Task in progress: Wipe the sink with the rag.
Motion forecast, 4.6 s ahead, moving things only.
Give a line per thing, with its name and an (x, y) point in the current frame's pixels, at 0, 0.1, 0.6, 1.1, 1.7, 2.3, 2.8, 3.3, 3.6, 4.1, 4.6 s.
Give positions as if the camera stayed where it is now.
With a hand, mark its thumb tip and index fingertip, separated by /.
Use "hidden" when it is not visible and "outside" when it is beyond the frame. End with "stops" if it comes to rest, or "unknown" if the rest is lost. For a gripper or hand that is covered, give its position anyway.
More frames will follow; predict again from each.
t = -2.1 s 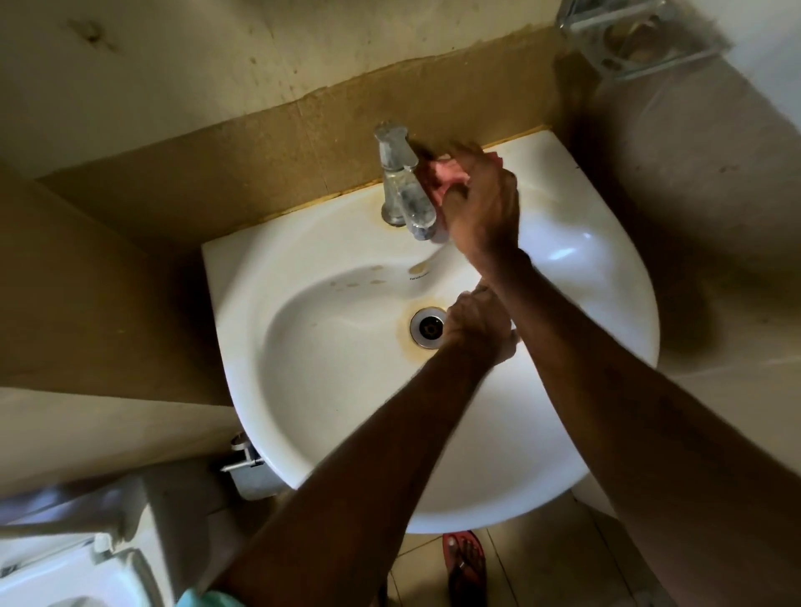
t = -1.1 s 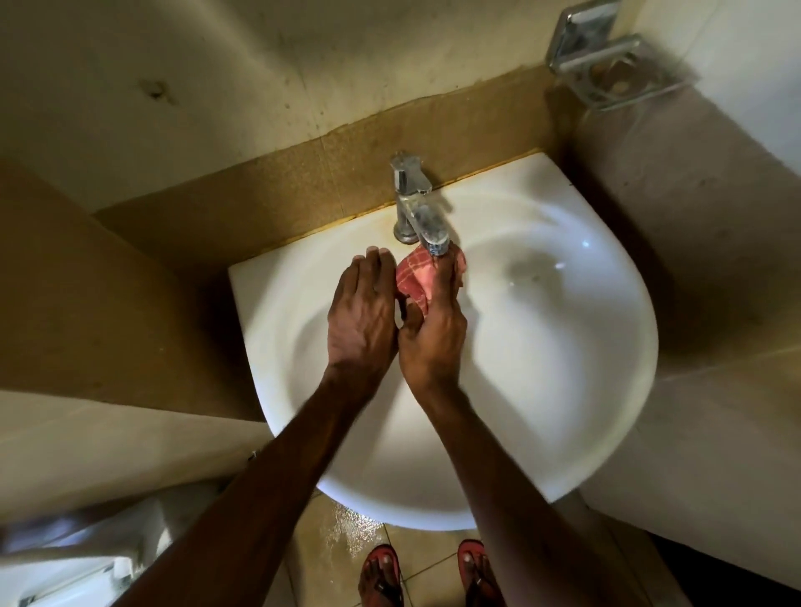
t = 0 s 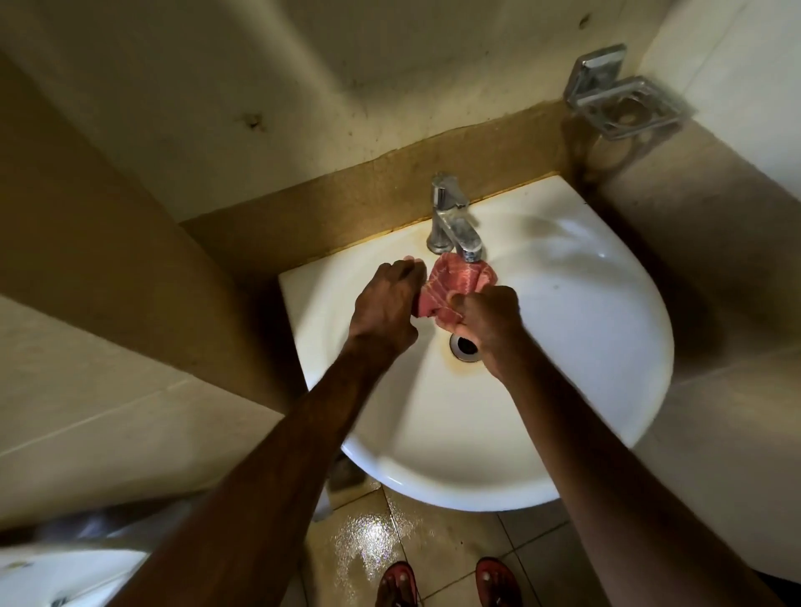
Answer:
red checked rag: (453, 288) (473, 296) (417, 278) (403, 252) (406, 250) (512, 289) (490, 234) (482, 227) (496, 252) (499, 250) (500, 236)
left hand: (409, 327)/(421, 269) (407, 330)/(417, 262) (386, 285)/(373, 276) (351, 279)/(343, 280) (342, 294)/(345, 283) (408, 295)/(404, 263) (417, 298)/(421, 256) stops
right hand: (450, 302)/(454, 282) (469, 312)/(473, 297) (400, 330)/(399, 274) (360, 282)/(400, 235) (390, 284)/(413, 262) (507, 274)/(514, 310) (464, 231)/(457, 213) (470, 228)/(464, 231) (493, 245)/(465, 247) (471, 255)/(474, 251) (492, 266)/(476, 239)

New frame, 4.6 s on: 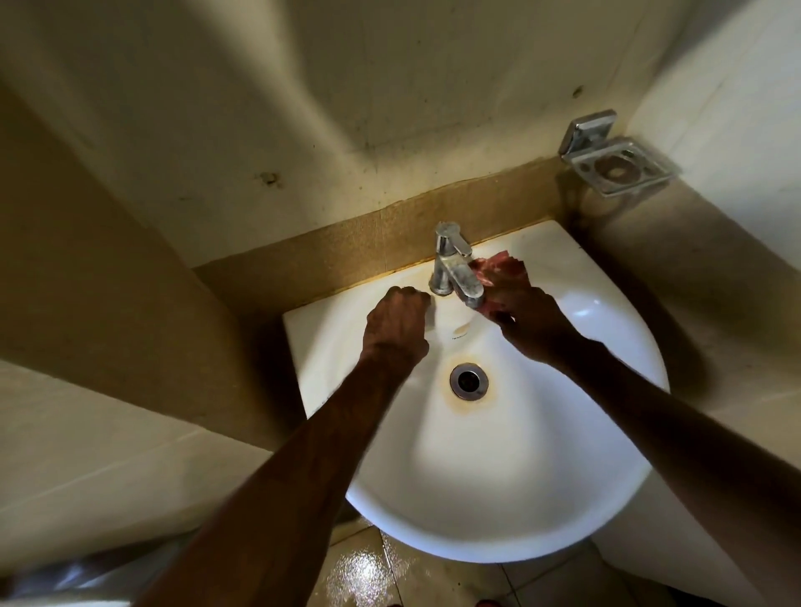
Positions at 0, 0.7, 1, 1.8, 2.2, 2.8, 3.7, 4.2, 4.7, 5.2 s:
red checked rag: (499, 280) (459, 324) (486, 308) (468, 338) (453, 358) (444, 381) (464, 372) (522, 383) (454, 456) (498, 430)
left hand: (418, 337)/(424, 299) (419, 332)/(426, 317) (407, 341)/(424, 300) (402, 337)/(423, 299) (400, 340)/(420, 299) (403, 347)/(421, 307) (401, 374)/(422, 325) (420, 396)/(435, 357) (398, 396)/(406, 372) (416, 445)/(421, 432)
right hand: (492, 309)/(477, 282) (469, 367)/(431, 331) (501, 348)/(473, 310) (462, 344)/(466, 330) (446, 364)/(448, 355) (429, 417)/(419, 393) (460, 394)/(444, 384) (553, 409)/(512, 392) (496, 476)/(453, 462) (503, 466)/(465, 432)

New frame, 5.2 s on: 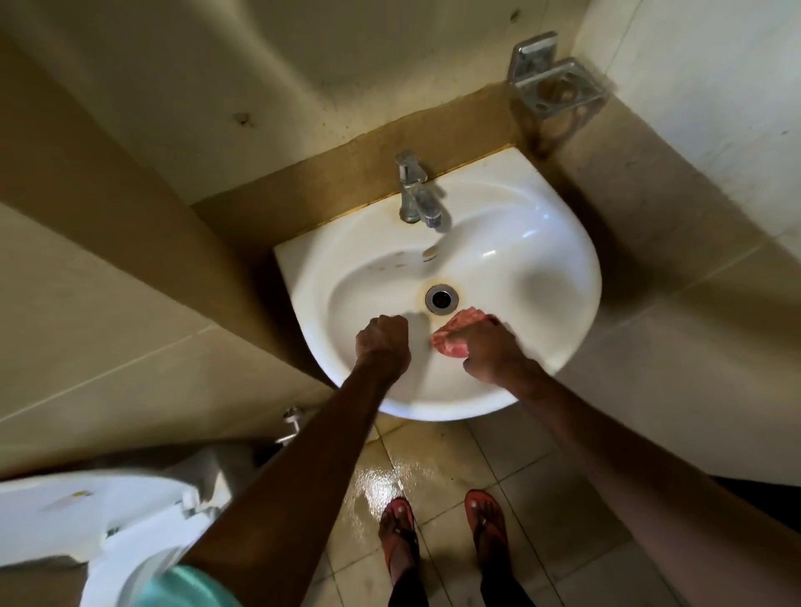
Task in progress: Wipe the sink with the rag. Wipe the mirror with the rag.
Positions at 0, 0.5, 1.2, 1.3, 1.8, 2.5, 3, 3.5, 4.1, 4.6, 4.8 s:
red checked rag: (462, 332) (497, 280) (432, 376) (433, 367) (343, 275) hidden hidden hidden hidden hidden hidden
left hand: (392, 344)/(397, 336) (386, 348)/(390, 337) (415, 385)/(398, 376) (403, 380)/(392, 354) (357, 374)/(314, 231) unknown
right hand: (465, 359)/(435, 336) (500, 304)/(488, 301) (441, 383)/(431, 363) (446, 371)/(437, 352) (358, 312)/(324, 252) unknown

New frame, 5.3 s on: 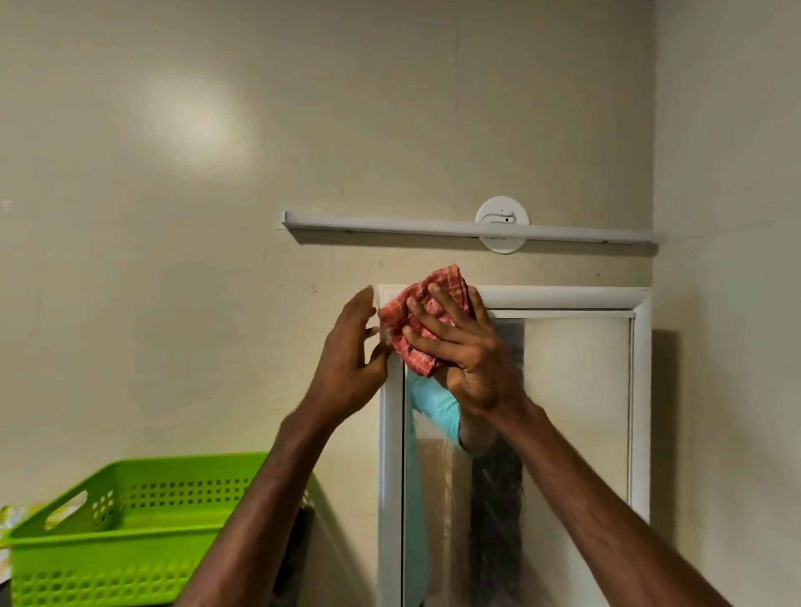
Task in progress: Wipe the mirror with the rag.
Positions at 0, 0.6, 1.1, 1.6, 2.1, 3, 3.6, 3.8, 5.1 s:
red checked rag: (425, 318) (561, 322) (638, 331) (594, 346) (506, 342) (462, 367) (606, 367) (576, 377) (453, 434)
left hand: (393, 341)/(386, 285) (407, 332)/(398, 273) (405, 335)/(400, 274) (379, 325)/(392, 276) (376, 332)/(393, 277) (392, 346)/(390, 284) (380, 343)/(384, 284) (371, 344)/(384, 286) (395, 397)/(391, 318)
right hand: (439, 350)/(411, 318) (578, 353)/(550, 318) (634, 371)/(636, 319) (579, 366)/(600, 329) (482, 369)/(510, 324) (460, 407)/(447, 373) (598, 410)/(600, 357) (555, 405)/(578, 363) (443, 469)/(439, 466)

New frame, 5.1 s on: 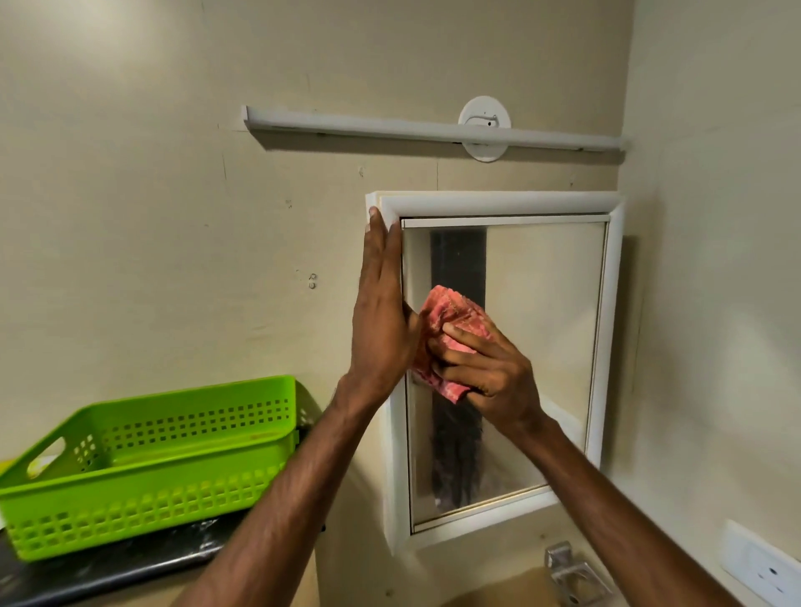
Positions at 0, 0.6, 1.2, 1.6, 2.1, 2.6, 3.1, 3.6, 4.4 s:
red checked rag: (451, 340) (557, 325) (582, 344) (491, 351) (440, 388) (522, 387) (593, 368) (554, 402) (456, 455)
left hand: (399, 308)/(392, 225) (445, 323)/(443, 255) (422, 321)/(442, 256) (418, 310)/(447, 248) (410, 324)/(444, 255) (449, 341)/(456, 274) (452, 335)/(455, 276) (429, 342)/(453, 274) (407, 332)/(392, 288)
right hand: (444, 371)/(440, 369) (557, 354)/(553, 334) (555, 366)/(579, 340) (473, 375)/(484, 349) (444, 429)/(417, 399) (531, 413)/(520, 397) (605, 402)/(591, 375) (550, 426)/(553, 412) (469, 471)/(470, 442)

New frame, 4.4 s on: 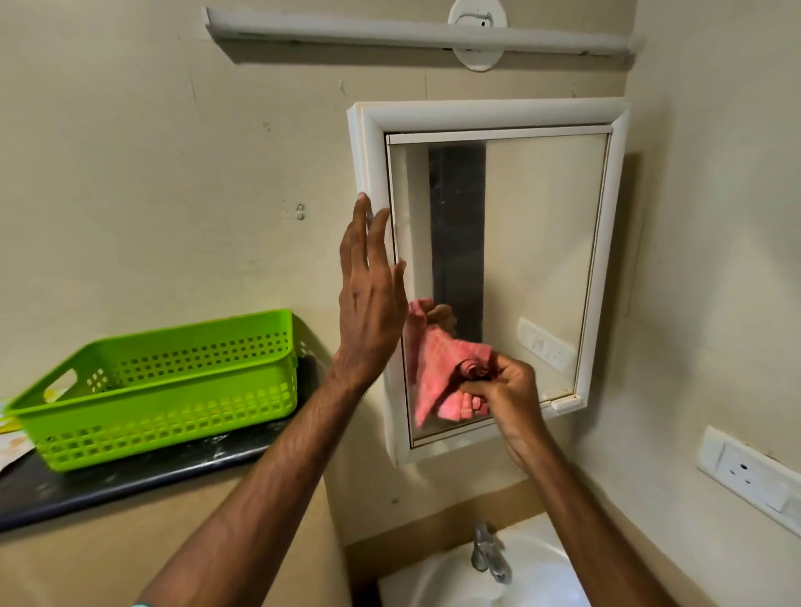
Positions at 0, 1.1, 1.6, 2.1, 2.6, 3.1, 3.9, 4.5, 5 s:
red checked rag: (448, 373) (428, 364) (442, 405) (531, 364) (572, 377) (555, 383) (442, 435) (462, 433) (473, 452)
left hand: (397, 256)/(379, 209) (397, 308)/(370, 245) (416, 334)/(392, 277) (444, 352)/(452, 298) (442, 354)/(459, 301) (439, 360)/(457, 304) (431, 367)/(425, 326) (442, 366)/(424, 324) (419, 363)/(424, 327)
right hand: (461, 387)/(461, 360) (415, 381)/(415, 371) (430, 440)/(424, 431) (528, 389)/(526, 388) (580, 398)/(578, 382) (554, 402)/(580, 389) (430, 452)/(444, 422) (450, 451)/(447, 430) (453, 449)/(467, 445)

